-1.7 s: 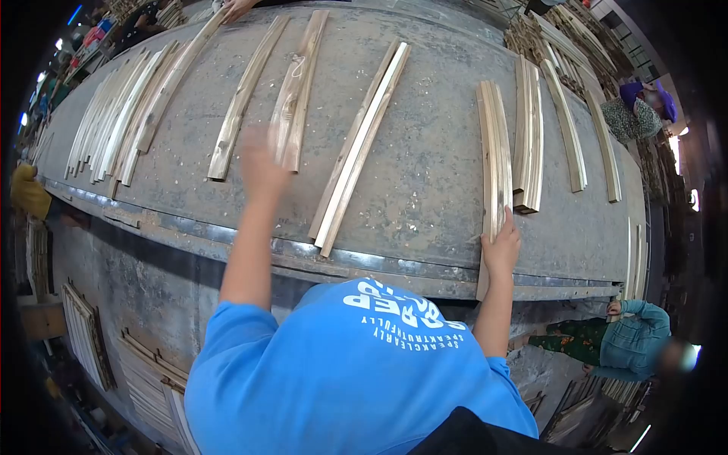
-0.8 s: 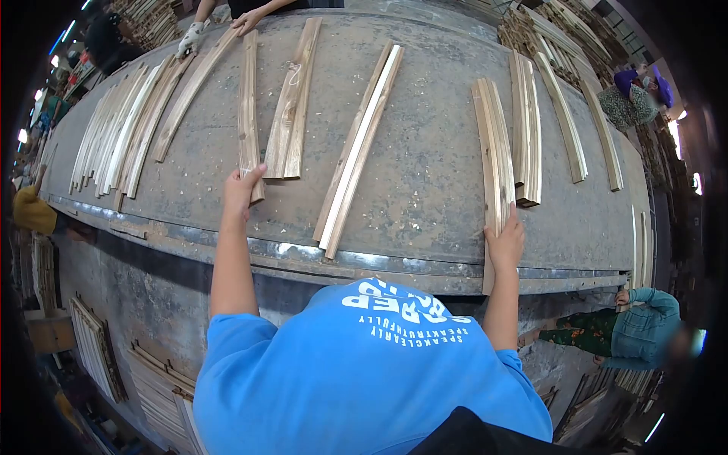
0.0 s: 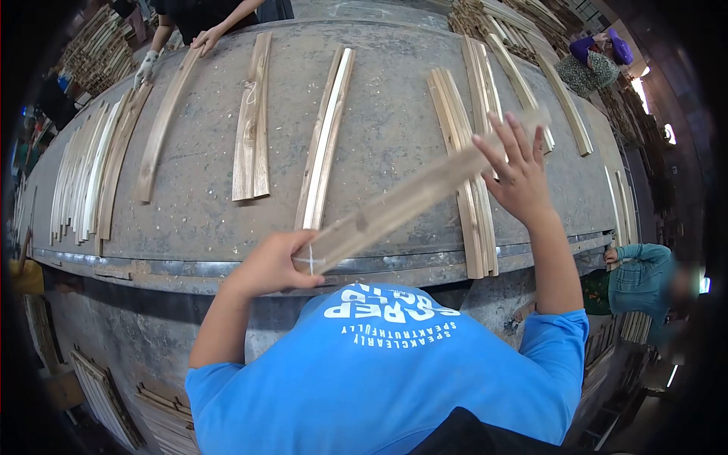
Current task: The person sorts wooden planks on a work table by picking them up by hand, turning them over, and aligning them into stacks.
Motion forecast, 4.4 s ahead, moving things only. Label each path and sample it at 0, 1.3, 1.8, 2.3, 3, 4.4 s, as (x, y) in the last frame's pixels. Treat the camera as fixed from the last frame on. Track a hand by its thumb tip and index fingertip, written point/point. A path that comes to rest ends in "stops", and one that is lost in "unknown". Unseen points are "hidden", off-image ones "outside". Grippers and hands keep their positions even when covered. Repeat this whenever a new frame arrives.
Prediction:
knotty brown wooden plank: (421, 191) (463, 139) (474, 149) (451, 143) (415, 78) (424, 104)
stack of tan wooden planks: (469, 176) (471, 146) (478, 158) (455, 151) (420, 80) (429, 106)
left hand: (319, 282)/(320, 239) (325, 210)/(311, 179) (325, 211)/(311, 179) (327, 210)/(312, 178) (322, 206)/(304, 176) (210, 192)/(189, 190)
right hand: (488, 173)/(480, 139) (464, 192)/(474, 187) (467, 208)/(485, 183) (444, 224)/(468, 193) (418, 121)/(438, 98) (419, 118)/(441, 100)

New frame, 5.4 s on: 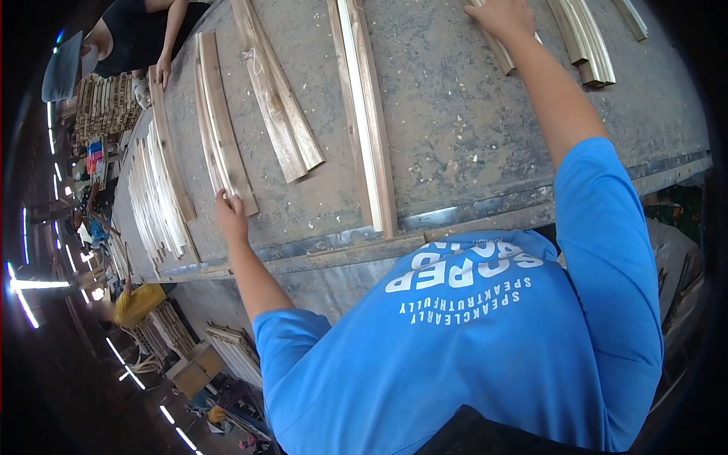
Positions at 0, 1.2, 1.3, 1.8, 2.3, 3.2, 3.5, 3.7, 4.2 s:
bundle of brown and white planks: (366, 114) (366, 114) (366, 114) (363, 83) outside stops
light tan wooden plank: (224, 127) (329, 104) (335, 99) (344, 78) outside stops
pale wooden plank: (213, 125) (318, 98) (322, 94) (334, 71) outside outside stops
long yellowish wooden plank: hidden hidden hidden (139, 182) (139, 182) (139, 182) (139, 182) (198, 171) (196, 260)
left hand: (238, 195)/(226, 192) (341, 206)/(326, 194) (352, 199)/(329, 188) (400, 195)/(341, 162) (416, 45)/(355, 21) (268, 184)/(244, 182) (258, 191)/(232, 198) (256, 202)/(233, 202) (308, 263)/(284, 231)
right hand: (470, 12)/outside (471, 7)/outside (471, 7)/outside (477, 17)/outside (482, 29)/outside (482, 26)/outside (484, 40)/(496, 3) (480, 65)/(492, 25) (486, 148)/(490, 105)

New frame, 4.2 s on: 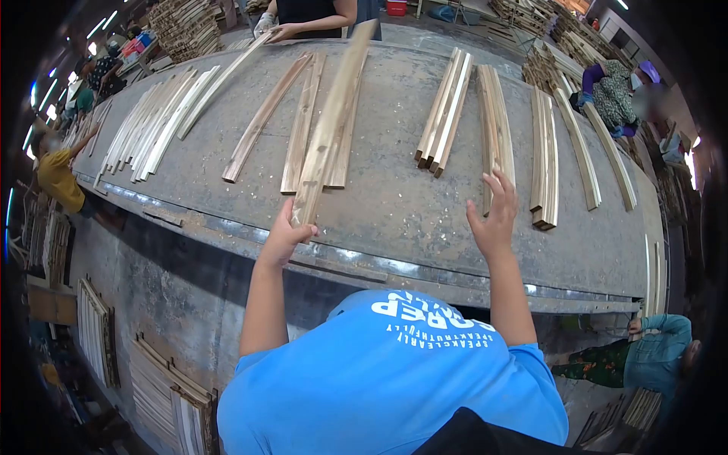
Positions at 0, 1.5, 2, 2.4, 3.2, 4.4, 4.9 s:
long yellowish wooden plank: (332, 125) (368, 251) (371, 320) (315, 297) (243, 142) (256, 122) (254, 131)
tan grained wooden plank: (222, 82) (222, 82) (222, 82) (222, 82) (222, 82) (222, 82) (169, 128)
white wooden plank with knots: hidden hidden (165, 120) (165, 120) (165, 120) (221, 107) (227, 114)
left hand: (314, 228)/(307, 199) (251, 212)/(268, 208) (201, 288)/(207, 273) (255, 260)/(247, 242) (232, 193)/(225, 171) (215, 166)/(218, 161) (218, 184)/(213, 172)
right hand: (475, 204)/(490, 175) (425, 323)/(433, 297) (401, 350)/(395, 341) (360, 339)/(352, 322) (263, 177)/(272, 176) (279, 190)/(274, 157) (278, 189)/(274, 157)

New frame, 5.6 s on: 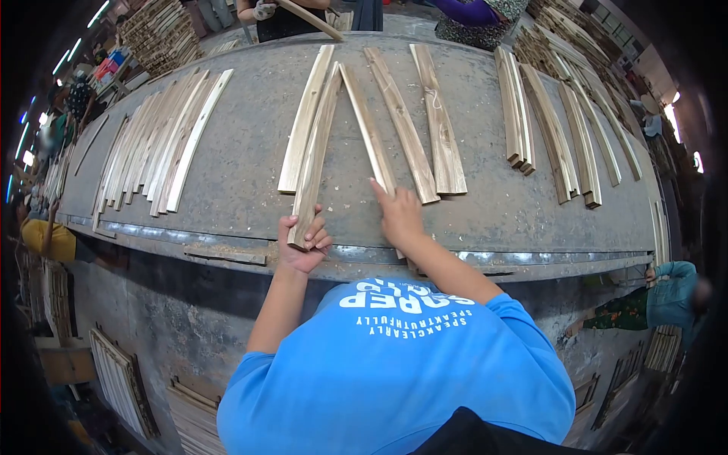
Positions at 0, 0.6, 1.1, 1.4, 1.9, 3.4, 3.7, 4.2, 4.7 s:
tan grained wooden plank: (315, 154) (331, 143) (368, 144) (379, 143) (386, 137) (403, 129) (406, 135) stops
white wooden plank with knots: (303, 117) (303, 117) (303, 117) (303, 117) (303, 117) (308, 113) (302, 128) (303, 155) (309, 167)
left hand: (291, 215)/(319, 209) (347, 227)/(331, 210) (377, 209)/(356, 200) (389, 212)/(365, 194) (395, 205)/(376, 188) (310, 176)/(290, 158) (298, 167)/(309, 174) (269, 200)/(302, 199) (307, 261)/(278, 224)
right hand: (390, 213)/(375, 180) (362, 209)/(358, 170) (416, 184)/(418, 156) (420, 180)/(419, 152) (433, 175)/(442, 144) (422, 209)/(413, 175) stops

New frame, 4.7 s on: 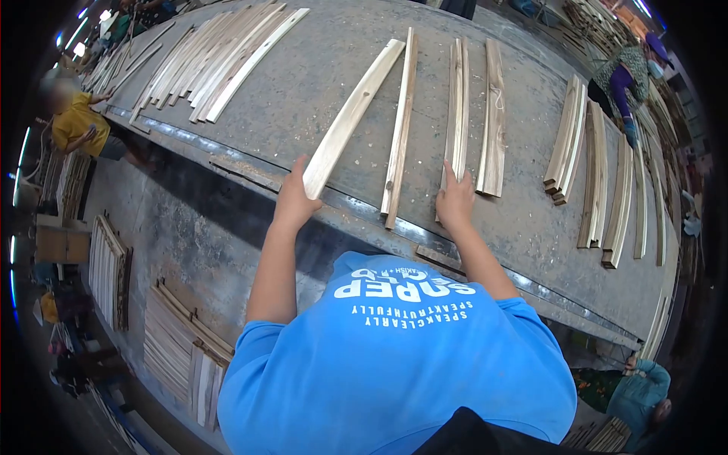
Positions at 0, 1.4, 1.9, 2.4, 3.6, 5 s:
white wooden plank with knots: (350, 116) (328, 55) (328, 55) (328, 55) (328, 55) (374, 69)
left hand: (317, 201)/(303, 158) (418, 163)/(389, 129) (401, 184)/(402, 151) (401, 184)/(407, 153) (402, 185)/(407, 160) (357, 136)/(343, 113)
right hand: (443, 192)/(447, 161) (446, 193)/(454, 164) (440, 198)/(441, 167) stops

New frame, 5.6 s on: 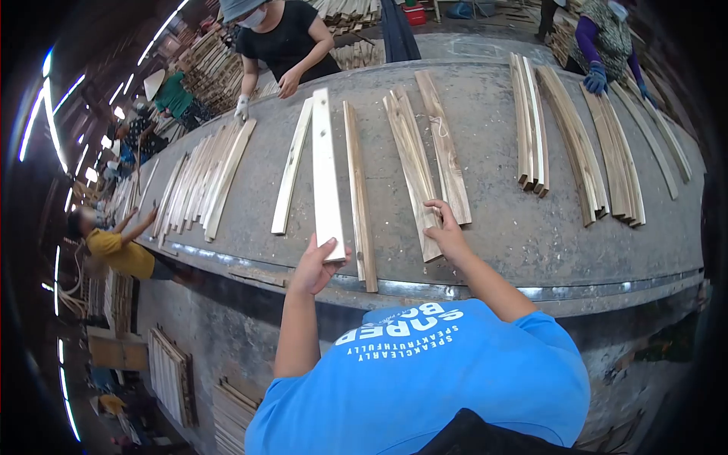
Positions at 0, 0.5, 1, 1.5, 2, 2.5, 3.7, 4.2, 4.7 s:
white wooden plank with knots: (326, 173) (401, 181) (408, 181) stops
white wooden plank: (291, 165) (291, 165) (291, 165) (290, 169) (287, 190) (290, 214) (295, 214) (298, 211) (275, 201)
brown wooden plank: hidden (277, 166) (277, 166) (277, 166) (277, 166) (277, 166) (305, 191) (303, 194) (286, 184)
left hand: (332, 237)/(334, 230) (426, 264)/(414, 249) (308, 212)/(295, 201) (307, 219)/(286, 215) (308, 233)/(298, 232) (307, 270)/(295, 267) (347, 236)/(315, 242) (338, 238)/(306, 240) (273, 252)/(261, 249)

